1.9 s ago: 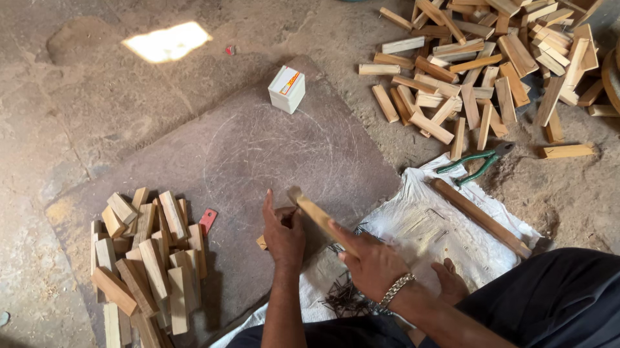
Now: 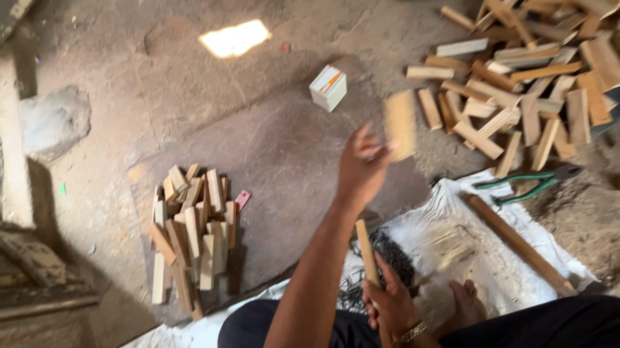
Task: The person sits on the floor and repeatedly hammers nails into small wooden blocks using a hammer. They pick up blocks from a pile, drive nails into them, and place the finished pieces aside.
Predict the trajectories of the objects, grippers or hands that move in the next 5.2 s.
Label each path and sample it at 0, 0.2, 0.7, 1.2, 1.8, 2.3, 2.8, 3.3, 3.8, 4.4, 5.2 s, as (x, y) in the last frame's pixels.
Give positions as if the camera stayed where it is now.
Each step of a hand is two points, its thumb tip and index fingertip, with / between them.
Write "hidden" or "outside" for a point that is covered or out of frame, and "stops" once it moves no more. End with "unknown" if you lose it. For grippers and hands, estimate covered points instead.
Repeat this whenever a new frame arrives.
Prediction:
wooden-handled hammer: (371, 271) (370, 270) (374, 276) (376, 270) (385, 257) (397, 250) (402, 265) (390, 270) (389, 273) (397, 279) (374, 244)
golden wooden block: (400, 126) (481, 120) stops
pale wooden block: (206, 261) (206, 261) (204, 265) (292, 226) (309, 216) stops
left hand: (386, 150)/(370, 135) (358, 190)/(343, 170) (222, 271)/(211, 264) (281, 238)/(287, 227) (351, 259)/(345, 256) (383, 286)/(378, 278) (375, 280)/(375, 277) (345, 251)/(345, 243) (318, 205)/(319, 200) (324, 209)/(326, 203) (333, 211)/(322, 188)
right hand: (364, 284)/(375, 254) (361, 281)/(375, 256) (362, 279)/(375, 252) (368, 279)/(380, 252) (377, 277)/(389, 239) (390, 269)/(399, 231) (392, 282)/(405, 243) (381, 287)/(394, 249) (379, 294)/(393, 254) (385, 298)/(400, 257) (371, 263)/(372, 226)

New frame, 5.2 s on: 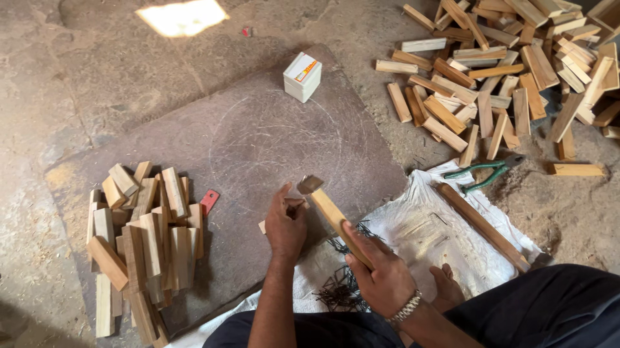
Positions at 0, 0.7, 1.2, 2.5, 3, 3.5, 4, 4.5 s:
wooden-handled hammer: (351, 238) (352, 225) (361, 244) (358, 256) (342, 238) (379, 260) (370, 263) (370, 268)
left hand: (302, 207)/(290, 184) (304, 207)/(283, 181) (296, 207)/(280, 181) (297, 224)/(289, 215) (348, 271)/(344, 267) (342, 256)/(339, 255) (286, 209)/(286, 205) (283, 204)/(284, 199)
right hand: (349, 258)/(348, 220) (354, 251)/(353, 216) (356, 269)/(361, 229) (352, 276)/(359, 236) (338, 254)/(341, 217) (372, 276)/(379, 237) (362, 282)/(370, 242) (363, 287)/(370, 246)

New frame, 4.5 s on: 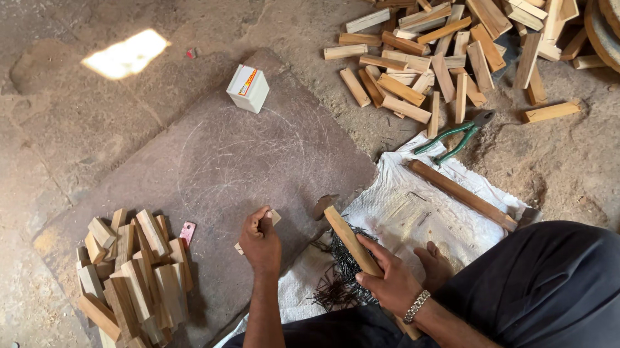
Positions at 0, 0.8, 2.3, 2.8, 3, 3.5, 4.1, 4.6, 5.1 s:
wooden-handled hammer: (363, 258) (339, 241) (353, 261) (334, 260) (329, 267) (338, 263) (343, 259) (344, 261) (338, 221)
pale wooden block: (258, 232) (262, 229) (264, 225) (254, 217) (285, 162) (429, 65) stops
brown wooden block: hidden hidden hidden hidden hidden hidden (153, 321) (256, 226) (255, 230)
left hand: (267, 214)/(266, 209) (279, 214)/(257, 197) (276, 214)/(248, 195) (254, 224)/(251, 217) (289, 164)/(285, 158) (266, 240)/(252, 232) (187, 298)/(183, 306) (261, 248)/(255, 243) (354, 266)/(347, 257)
right hand: (359, 279)/(360, 236) (339, 262)/(334, 224) (348, 275)/(345, 234) (328, 276)/(331, 243) (322, 275)/(323, 242) (330, 276)/(335, 245) (334, 270)/(339, 242) (339, 274)/(342, 243) (333, 241)/(331, 200)

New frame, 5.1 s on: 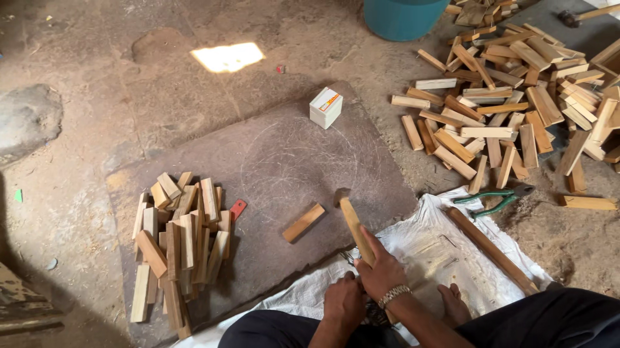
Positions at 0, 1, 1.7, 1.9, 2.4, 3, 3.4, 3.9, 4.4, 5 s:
wooden-handled hammer: (365, 247) (384, 288) (378, 300) (378, 302) (380, 301) (358, 257) (360, 249) (361, 254) (365, 259) (381, 286)
left hand: (369, 296)/(363, 285) (341, 273)/(340, 263) (302, 220)/(301, 217) (304, 221)/(303, 218) (309, 224)/(309, 220) (317, 223)/(297, 202) (319, 225)/(297, 203) (317, 225)/(294, 202) (309, 227)/(288, 200) (300, 231)/(289, 209)
right hand: (356, 265)/(364, 227) (378, 294)/(381, 265) (369, 303)/(376, 275) (370, 305)/(375, 277) (370, 310)/(378, 278) (355, 272)/(354, 235) (356, 270)/(356, 237) (356, 269)/(354, 236) (354, 270)/(357, 244) (370, 304)/(379, 262)

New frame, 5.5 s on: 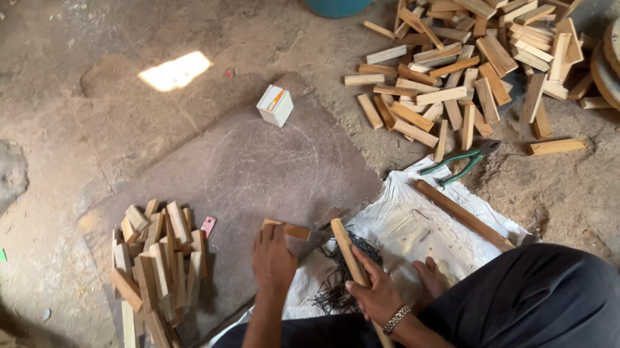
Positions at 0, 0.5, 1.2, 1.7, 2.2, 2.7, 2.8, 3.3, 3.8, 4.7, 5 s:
wooden-handled hammer: (356, 271) (358, 262) (368, 264) (367, 274) (364, 284) (368, 283) (368, 280) (339, 245) (339, 247) (363, 272) (351, 277)
brown wooden block: (287, 229) (278, 230) (278, 230) (278, 230) (274, 239) (275, 239) (276, 239) (279, 237) (281, 236) (282, 232) (276, 234)
left hand: (287, 244)/(282, 226) (306, 244)/(297, 232) (351, 278)/(349, 277) (310, 250)/(311, 249) (283, 224)/(282, 220) (291, 225)/(288, 222) (294, 224)/(290, 220) (299, 222)/(283, 208) (300, 223)/(280, 206) (293, 225)/(270, 202) (273, 241)/(267, 224)
right hand: (347, 286)/(354, 247) (351, 277)/(356, 234) (361, 277)/(365, 236) (356, 283)/(363, 250) (351, 291)/(359, 258) (356, 294)/(364, 259) (357, 292)/(364, 253) (340, 267)/(332, 230) (338, 265)/(328, 226) (354, 290)/(354, 245) (338, 292)/(348, 255)

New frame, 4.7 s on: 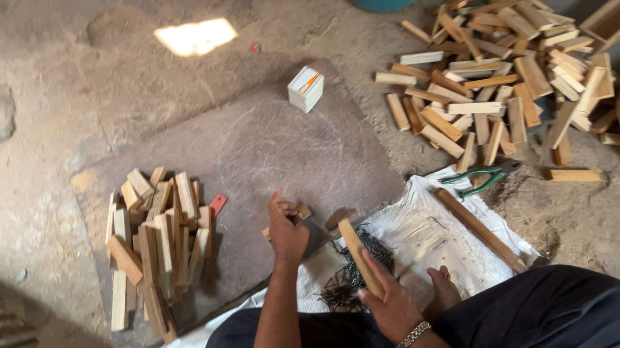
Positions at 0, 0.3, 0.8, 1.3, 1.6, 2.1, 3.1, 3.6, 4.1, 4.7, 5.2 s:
wooden-handled hammer: (369, 273) (354, 276) (358, 288) (354, 273) (354, 275) (354, 274) (359, 242) (379, 263) (363, 261) (362, 270) (370, 275)
brown wooden block: (288, 221) (281, 222) (365, 172) (461, 116) stops
reddish-brown wooden block: hidden hidden (191, 257) (188, 257) (266, 226) (288, 224) (280, 225) stops
left hand: (299, 216)/(280, 189) (276, 228)/(273, 210) (396, 185)/(387, 167) (201, 252)/(192, 249) (253, 225)/(257, 221) (276, 237)/(281, 238) (353, 285)/(347, 271) (353, 277)/(349, 277) (348, 277)/(342, 274) (325, 267)/(328, 258) (311, 247)/(308, 236)
right hand: (357, 289)/(363, 244) (341, 290)/(352, 253) (341, 286)/(351, 254) (342, 285)/(352, 251) (343, 286)/(353, 251) (344, 287)/(354, 253) (353, 263)/(359, 225) (369, 282)/(377, 241) (355, 281)/(363, 242) (352, 286)/(364, 248) (361, 290)/(372, 249)

